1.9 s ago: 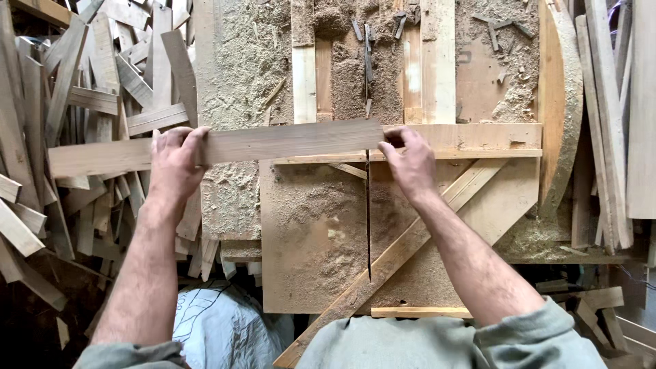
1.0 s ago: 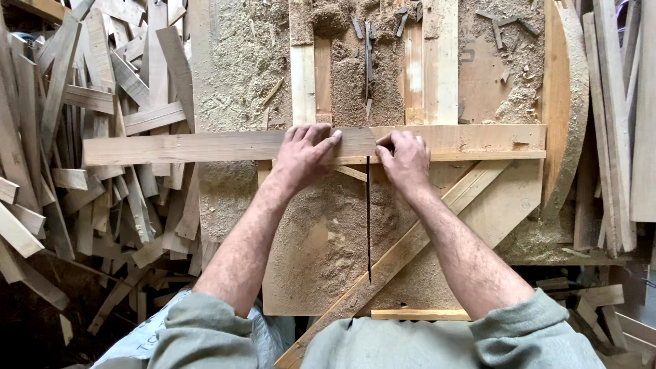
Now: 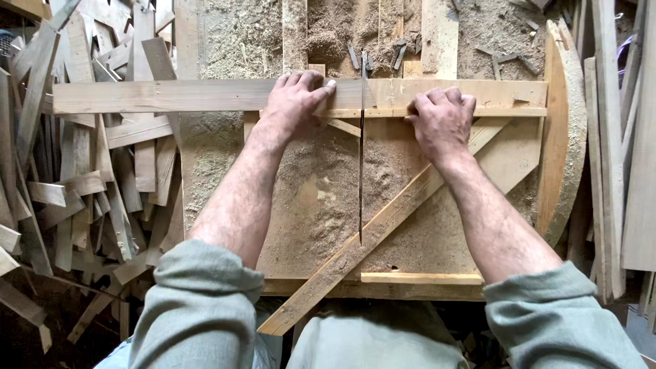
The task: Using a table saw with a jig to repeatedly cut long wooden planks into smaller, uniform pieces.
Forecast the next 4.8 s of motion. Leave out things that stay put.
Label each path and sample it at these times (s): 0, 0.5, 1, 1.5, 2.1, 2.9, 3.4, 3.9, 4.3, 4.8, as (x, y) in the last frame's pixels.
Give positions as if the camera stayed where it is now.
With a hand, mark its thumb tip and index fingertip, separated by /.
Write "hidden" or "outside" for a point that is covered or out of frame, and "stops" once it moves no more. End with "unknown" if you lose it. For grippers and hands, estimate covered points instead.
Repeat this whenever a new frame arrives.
wooden crosscut sled jig: (390, 172) (386, 245) (387, 254) (387, 254) (387, 254) (387, 254) (387, 254) (383, 251) (382, 244) (386, 173)
brownish wooden plank: (212, 95) (211, 174) (210, 176) (220, 178) (213, 182) (286, 169) (294, 173) (290, 177) (285, 171) (286, 96)
left hand: (315, 128)/(330, 93) (316, 204)/(330, 169) (329, 195)/(334, 166) (332, 177)/(336, 160) (336, 179)/(337, 167) (409, 161)/(403, 154) (413, 159)/(413, 147) (312, 206)/(319, 169) (316, 200)/(318, 164) (312, 130)/(322, 89)
right hand: (412, 119)/(417, 111) (369, 180)/(366, 155) (600, 39)/(614, 27) (562, 212)/(559, 200) (557, 232)/(555, 221) (562, 266)/(559, 255) (418, 190)/(421, 152) (407, 201)/(411, 158) (389, 192)/(394, 158) (403, 114)/(399, 81)

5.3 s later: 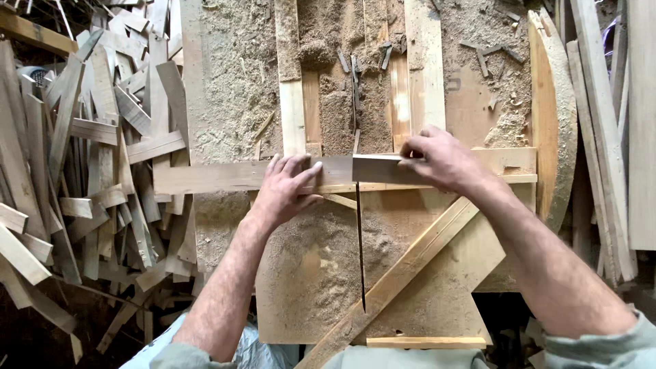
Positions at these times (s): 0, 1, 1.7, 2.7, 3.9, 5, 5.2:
wooden crosscut sled jig: (388, 238) (389, 232) (385, 173) (389, 243) stops
brownish wooden plank: (253, 175) (336, 169) (325, 101) (296, 196) (301, 257) (338, 171) (338, 173)
short cut wood piece: (393, 169) (344, 306) stops
left hand: (315, 202)/(322, 167) (384, 199)/(383, 163) (316, 134)/(318, 96) (302, 201)/(311, 193) (294, 240)/(321, 234) (354, 181)/(366, 167) (352, 172)/(361, 158)
right hand: (405, 167)/(407, 160) (404, 184)/(404, 150) (404, 118)/(397, 84) (388, 225)/(387, 211) (429, 119)/(412, 114) (449, 275)/(445, 254) (445, 275)/(440, 256)

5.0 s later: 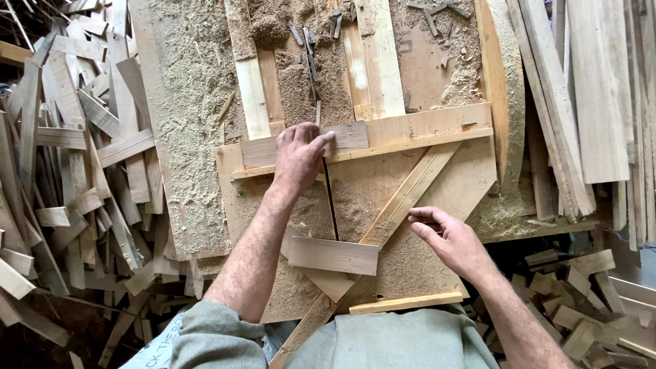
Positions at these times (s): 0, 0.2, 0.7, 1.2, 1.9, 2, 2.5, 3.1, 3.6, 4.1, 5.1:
wooden crosscut sled jig: (361, 207) (361, 207) (361, 207) (361, 207) (361, 207) (361, 207) (361, 207) (361, 207) (359, 208) (351, 157) (359, 210)
brownish wooden plank: (304, 145) (305, 146) (348, 150) (314, 156) (306, 202) (288, 181) (269, 154) (266, 152) (265, 152) (258, 102) (264, 156)
left hand: (322, 153)/(331, 136) (319, 145)/(325, 128) (326, 134)/(328, 123) (273, 146)/(277, 145) (309, 221)/(319, 194) (296, 201)/(301, 174) (270, 170)/(279, 151) (285, 181)/(292, 143) (287, 180)/(292, 145) (279, 129)/(284, 93) (289, 182)/(295, 147)
right hand: (415, 226)/(412, 209) (412, 227)/(408, 211) (367, 228)/(360, 199) (379, 214)/(377, 189) (381, 199)/(370, 183) (389, 188)/(387, 165) (387, 223)/(382, 208) (338, 160)/(337, 146) (367, 158)/(367, 149) (367, 108)/(367, 97) (330, 148)/(339, 137)

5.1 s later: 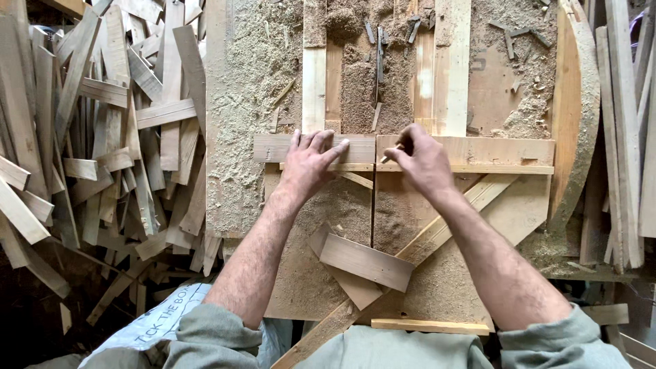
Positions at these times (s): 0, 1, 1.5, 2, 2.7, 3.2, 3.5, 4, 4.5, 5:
wooden crosscut sled jig: (401, 223) (401, 223) (398, 209) (405, 148) (405, 224) stops
brownish wooden plank: (314, 149) (403, 150) (399, 135) (404, 72) (431, 149) (471, 222) (397, 259) (347, 261) outside hidden
short cut wood piece: (351, 281) (351, 281) (351, 281) (351, 281) (351, 281) (351, 281) (351, 281) (342, 255) (244, 355) hidden
short cut wood piece: (366, 262) (366, 262) (366, 262) (366, 262) (366, 262) (366, 262) (366, 262) (341, 253) (240, 358) hidden
small wood offcut: hidden hidden hidden hidden (357, 142) (411, 66) hidden hidden hidden hidden
left hand: (332, 180)/(346, 146) (424, 172)/(433, 149) (340, 169)/(343, 136) (340, 107)/(347, 72) (353, 152)/(359, 130) (387, 58)/(392, 64) (357, 171)/(348, 167) (356, 255)/(338, 258) outside/(222, 364) (212, 350)/(223, 344)
right hand: (386, 154)/(397, 144) (440, 177)/(459, 124) (422, 157)/(418, 125) (430, 94)/(423, 61) (455, 154)/(454, 147) (493, 233)/(485, 230) (404, 259)/(401, 238) (348, 268)/(356, 240) outside (410, 362)/(404, 360)

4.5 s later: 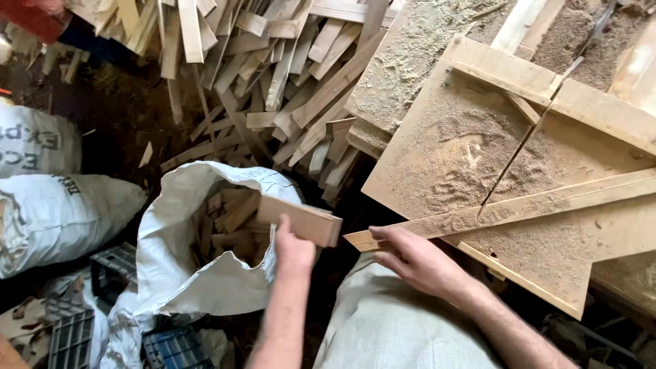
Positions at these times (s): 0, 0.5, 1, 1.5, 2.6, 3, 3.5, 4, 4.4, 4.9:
wooden crosscut sled jig: (533, 179) (533, 179) (533, 179) (533, 179) (533, 179) (533, 179) (533, 179) (546, 154) (574, 116) (530, 177)
grey grained wooden plank: outside outside outside outside (384, 26) (391, 37) (407, 35) (413, 18) outside (403, 34)
left hand: (288, 210)/(295, 209) (292, 195)/(303, 195) (519, 204)/(525, 195) (555, 213)/(559, 203) (399, 45)/(384, 50) (395, 57)/(379, 60) (495, 111)/(535, 80) (507, 94)/(547, 58) (534, 53)/(575, 18) (501, 111)/(531, 83)
right hand: (375, 257)/(369, 231) (501, 262)/(496, 257) outside outside (538, 105)/(557, 84) (531, 111)/(549, 92) (535, 122)/(550, 96) (612, 134)/(625, 123) (647, 84)/outside (619, 145)/(620, 139)

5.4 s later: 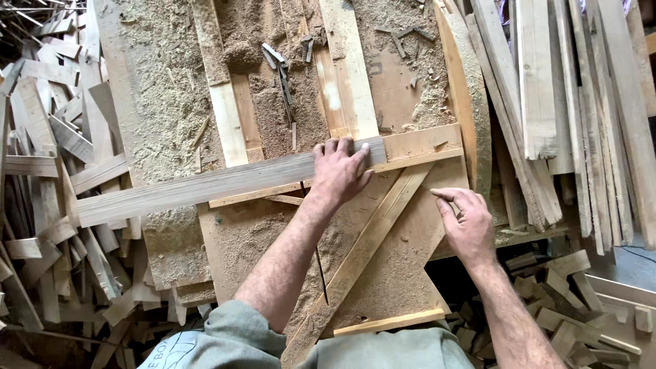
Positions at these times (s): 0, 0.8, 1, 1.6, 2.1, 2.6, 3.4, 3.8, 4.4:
wooden crosscut sled jig: (340, 231) (339, 212) (338, 188) (338, 194) (342, 229) (342, 229) (330, 158) (340, 217) (340, 225)
grey grained wooden plank: (234, 181) (227, 162) (222, 138) (208, 146) (241, 177) (276, 170) (261, 96) (234, 165) (318, 156)
short grey wood piece: hidden hidden hidden (309, 111) (304, 287) (293, 291) stops
short grey wood piece: hidden hidden hidden hidden hidden hidden hidden (343, 142) (324, 262)
left hand: (368, 175)/(366, 151) (271, 184)/(264, 147) (266, 163)/(262, 125) (265, 167)/(263, 131) (319, 183)/(319, 159) (351, 172)/(349, 158) (248, 131)/(246, 101) (256, 189)/(255, 157) (339, 170)/(337, 150)
right hand: (438, 200)/(433, 193) (354, 156)/(339, 127) (351, 131)/(337, 103) (344, 126)/(341, 97) (346, 255)/(345, 242) (358, 186)/(344, 139) (340, 100)/(326, 71) (348, 135)/(349, 126) (381, 214)/(381, 206)

